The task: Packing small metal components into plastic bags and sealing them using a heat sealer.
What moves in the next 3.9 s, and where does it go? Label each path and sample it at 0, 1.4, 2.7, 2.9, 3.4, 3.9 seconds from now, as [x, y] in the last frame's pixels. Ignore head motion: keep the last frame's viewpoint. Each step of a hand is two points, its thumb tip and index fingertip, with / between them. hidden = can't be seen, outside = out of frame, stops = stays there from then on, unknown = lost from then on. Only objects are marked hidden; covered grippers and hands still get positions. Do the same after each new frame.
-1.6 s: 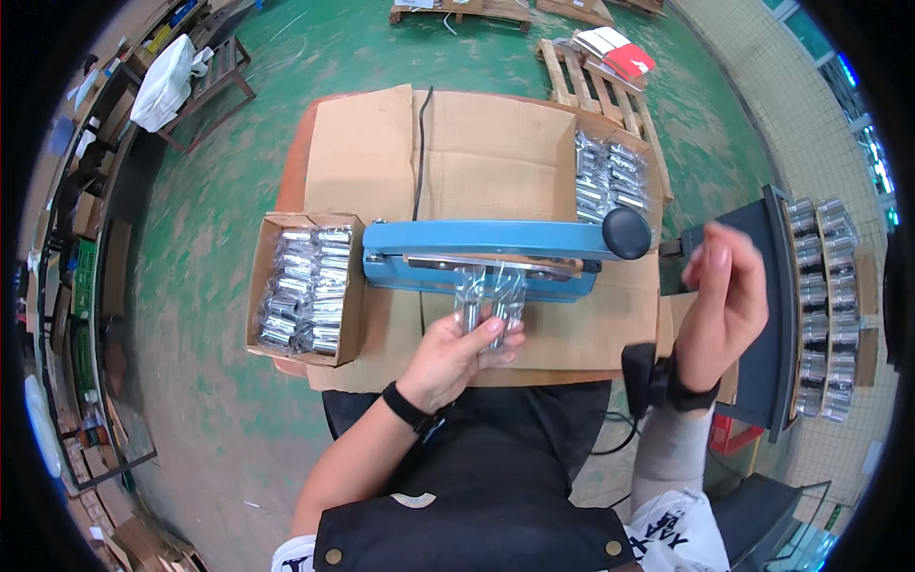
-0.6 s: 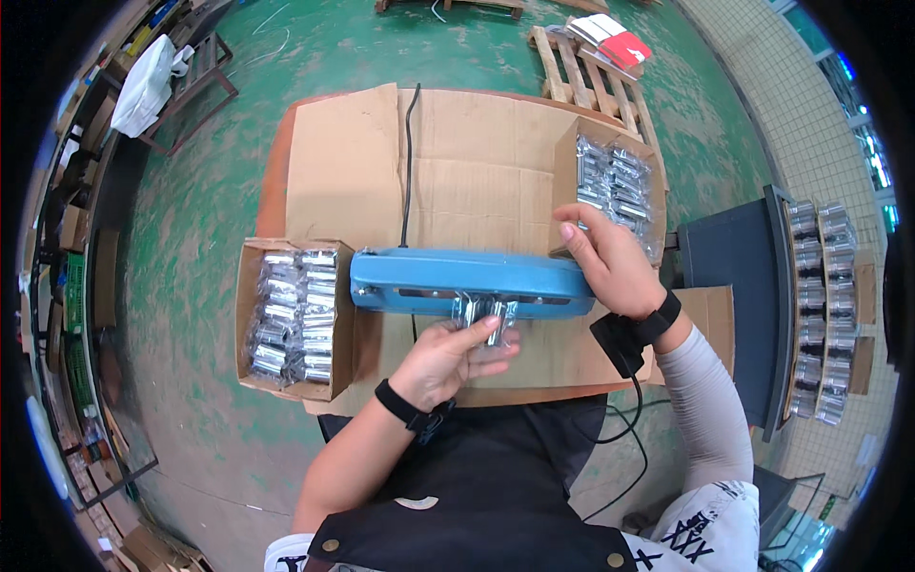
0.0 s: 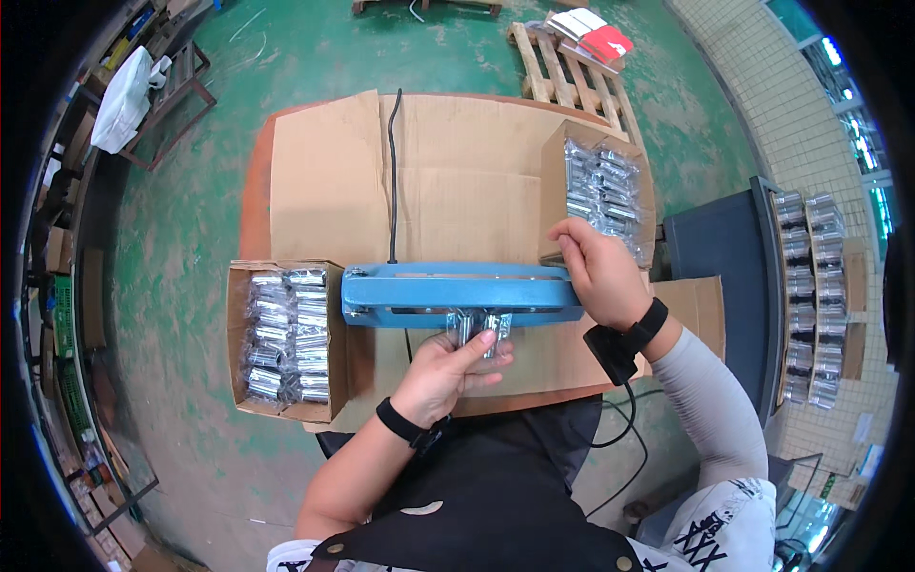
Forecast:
blue heat sealer arm with black knob: [466, 285] [484, 273] stops
pair of bagged metal parts: [479, 330] [448, 421] [271, 303] [269, 317] hidden hidden
left hand: [487, 334]/[497, 332] [467, 450]/[475, 428] [349, 442]/[358, 420] [333, 438]/[330, 424] [317, 403]/[276, 374] [293, 414]/[269, 400]
right hand: [565, 240]/[558, 235] [487, 417]/[483, 403] [280, 315]/[269, 298] [281, 334]/[264, 315] [280, 343]/[270, 318] [280, 336]/[274, 321]

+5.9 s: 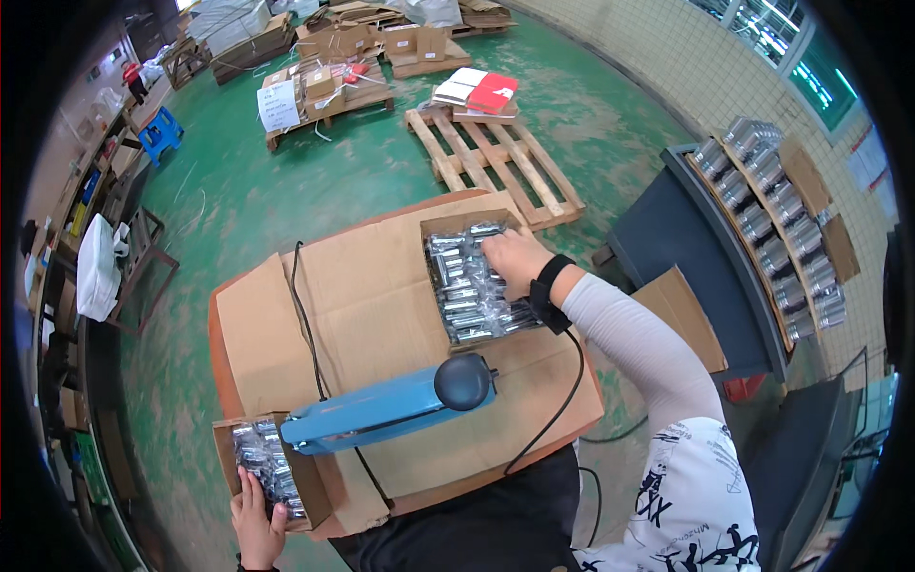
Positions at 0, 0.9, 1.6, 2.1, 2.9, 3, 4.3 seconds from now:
metal part in clear bag: hidden hidden [416, 493] [421, 469] [425, 495] [405, 473] [385, 428]
metal part in clear bag: hidden hidden hidden [394, 484] [390, 505] [376, 499] [367, 457]
metal part in clear bag: hidden hidden [443, 485] [463, 459] stops
left hand: [281, 506]/[252, 475] [417, 484]/[494, 496] [441, 499]/[454, 483] [414, 484]/[417, 475] [418, 510]/[420, 500] [401, 496]/[407, 490] [391, 443]/[392, 442]
right hand: [509, 287]/[492, 256] [484, 527]/[466, 516] [435, 494]/[426, 478] [445, 455]/[455, 438] [429, 480]/[433, 478] [455, 448]/[457, 445] [425, 320]/[429, 315]

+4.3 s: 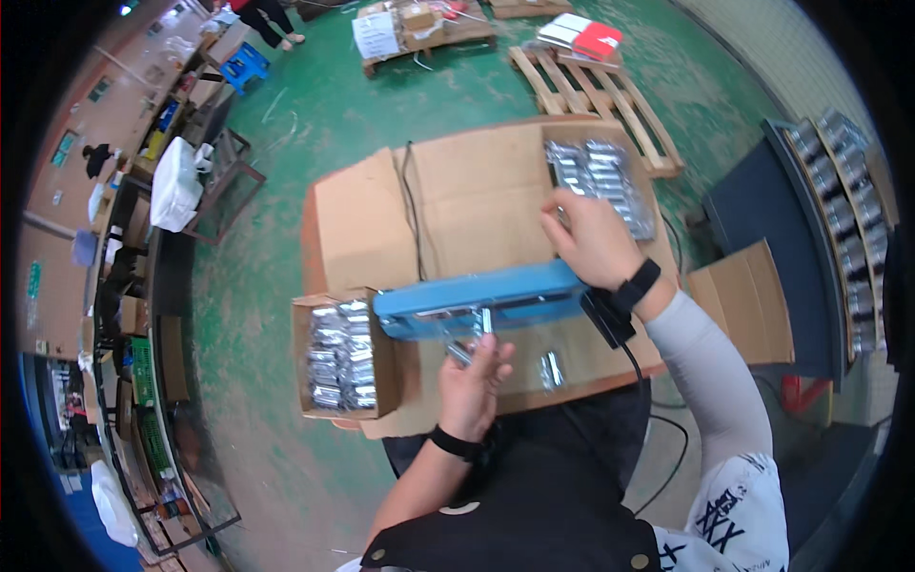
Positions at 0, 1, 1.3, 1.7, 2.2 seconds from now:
metal part in clear bag: [457, 352] [510, 331] [491, 323] [494, 332] [489, 342]
left hand: [487, 340]/[486, 342] [507, 348]/[517, 346] [492, 325]/[499, 329] [490, 335]/[499, 342] [493, 358]/[492, 350]
right hand: [549, 214]/[551, 212] [530, 198]/[536, 201] [545, 216]/[548, 217] [557, 227]/[557, 228] [568, 181]/[567, 177]

